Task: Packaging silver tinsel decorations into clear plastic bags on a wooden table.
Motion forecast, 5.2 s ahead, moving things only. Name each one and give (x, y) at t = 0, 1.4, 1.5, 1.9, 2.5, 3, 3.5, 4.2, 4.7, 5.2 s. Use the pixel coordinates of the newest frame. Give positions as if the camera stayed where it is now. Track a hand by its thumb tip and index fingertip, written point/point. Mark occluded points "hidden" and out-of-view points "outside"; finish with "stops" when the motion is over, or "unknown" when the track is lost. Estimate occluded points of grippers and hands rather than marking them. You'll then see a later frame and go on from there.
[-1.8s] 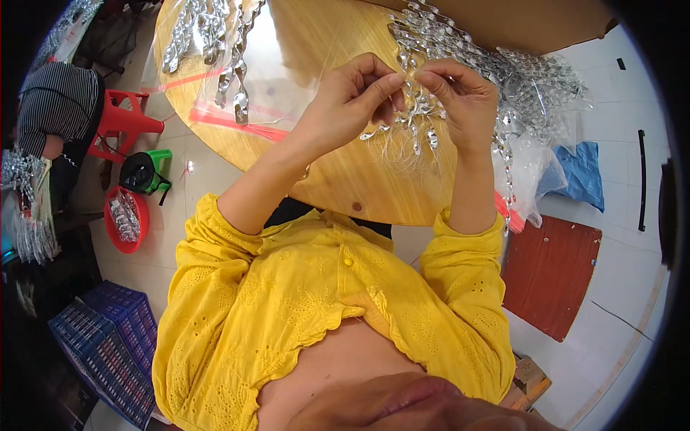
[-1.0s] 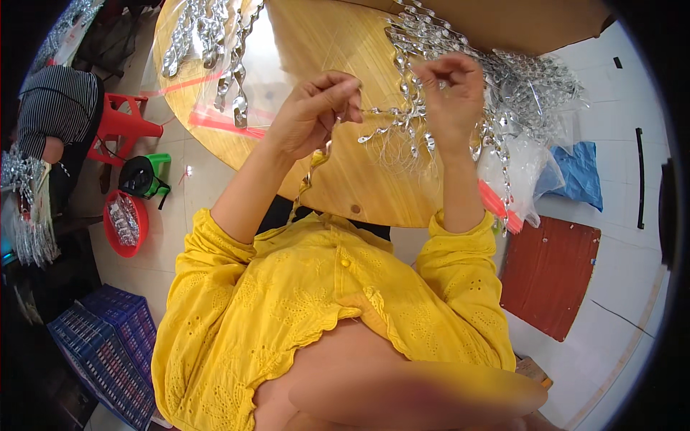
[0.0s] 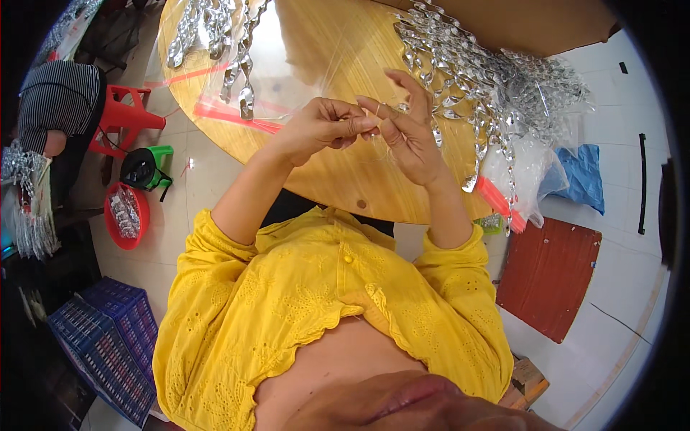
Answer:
twisted silver spiral strip: hidden hidden hidden (269, 143) (197, 189) (233, 101) (272, 38) (262, 54) stops
thin clear string: (375, 114) (338, 148) (275, 165) (327, 142) (332, 143) hidden hidden hidden hidden hidden
left hand: (372, 118)/(374, 129) (258, 163)/(263, 174) (243, 157)/(250, 168) (303, 144)/(306, 145) (293, 150)/(298, 153) (289, 162)/(306, 153) (273, 114)/(288, 106) (295, 107)/(319, 91) (367, 115)/(378, 91) (387, 119)/(392, 100)
right hand: (389, 122)/(374, 98) (430, 143)/(427, 134) (428, 153)/(423, 141) (379, 132)/(378, 96) (380, 144)/(374, 140) (426, 129)/(425, 120) (417, 164)/(416, 152) (404, 173)/(406, 165) (404, 152)/(407, 146) (591, 155)/(586, 146)

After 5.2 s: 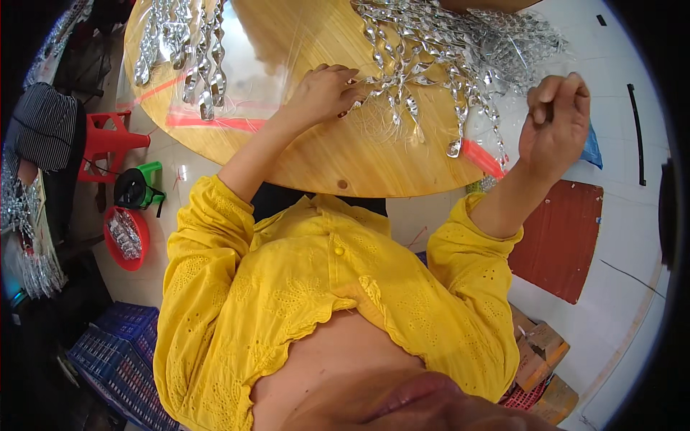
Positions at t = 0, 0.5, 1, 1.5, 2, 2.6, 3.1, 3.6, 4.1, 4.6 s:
twisted silver spiral strip: (460, 112) (460, 112) (467, 99) (360, 7) (294, 149) (294, 155) (294, 155) (296, 157) (298, 166) (268, 154)
thin clear string: hidden hidden hidden hidden (371, 113) (323, 108) (323, 107) (322, 108) (311, 132) (319, 93)
left hand: (355, 95)/(358, 76) (434, 142)/(450, 138) (449, 131)/(460, 130) outside (311, 108)/(323, 107) (304, 112)/(318, 106) (305, 113)/(318, 107) (308, 115)/(322, 111) (305, 115)/(327, 116) (264, 84)/(273, 79)
right hand: (575, 92)/(568, 84) (569, 197)/(569, 184) (528, 180)/(527, 175) (476, 139)/(471, 137) (381, 116)/(379, 110) (335, 114)/(339, 109) (336, 115)/(339, 112) (336, 115)/(339, 113) (323, 124)/(338, 83) (367, 111)/(365, 104)

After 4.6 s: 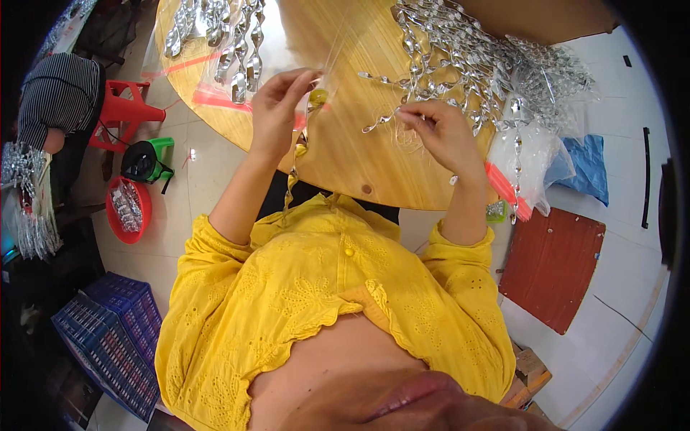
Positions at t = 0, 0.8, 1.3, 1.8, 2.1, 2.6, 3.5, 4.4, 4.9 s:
twisted silver spiral strip: (301, 147) (302, 152) (314, 158) (320, 156) (321, 137) (313, 145) (298, 160) (282, 62) (275, 8)
thin clear string: (361, 95) (384, 71) (397, 64) (390, 78) (370, 75) (389, 84) (381, 96) (331, 132) hidden
left hand: (308, 75)/(317, 72) (341, 55)/(342, 62) (391, 55)/(395, 62) (395, 70)/(404, 79) (340, 73)/(353, 61) (367, 96)/(376, 92) (352, 99)/(359, 103) (257, 155)/(266, 160) (293, 96)/(315, 88)
right hand: (404, 120)/(402, 112) (434, 78)/(438, 67) (409, 77)/(410, 63) (418, 63)/(427, 51) (405, 78)/(424, 72) (402, 95)/(402, 86) (410, 101)/(401, 94) (436, 118)/(434, 110) (408, 133)/(408, 119)

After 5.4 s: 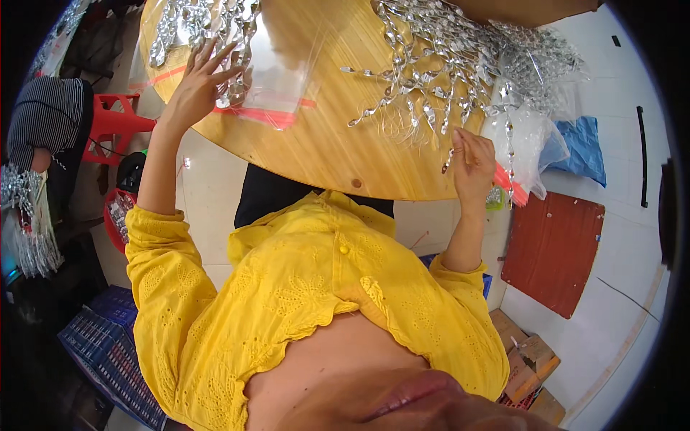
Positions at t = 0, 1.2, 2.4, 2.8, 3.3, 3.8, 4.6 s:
left hand: (216, 82)/(241, 66) (337, 121)/(343, 102) (351, 124)/(358, 111) (334, 116)/(342, 104) (336, 120)/(344, 107) (338, 124)/(346, 112) (353, 124)/(364, 108)
right hand: (456, 141)/(459, 133) (430, 121)/(425, 112) (526, 137)/(536, 131) (467, 162)/(470, 160) (415, 163)/(420, 157) (404, 153)/(407, 145) (603, 162)/(601, 122)

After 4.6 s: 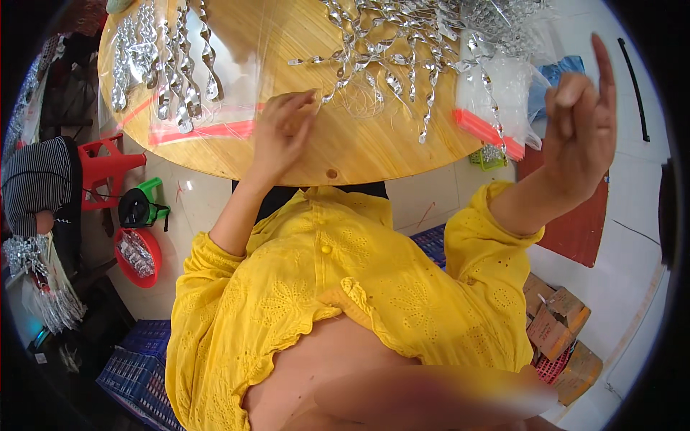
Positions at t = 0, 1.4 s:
left hand: (315, 116)/(321, 97) (440, 90)/(459, 83)
right hand: (597, 101)/(585, 53) (441, 119)/(438, 118)

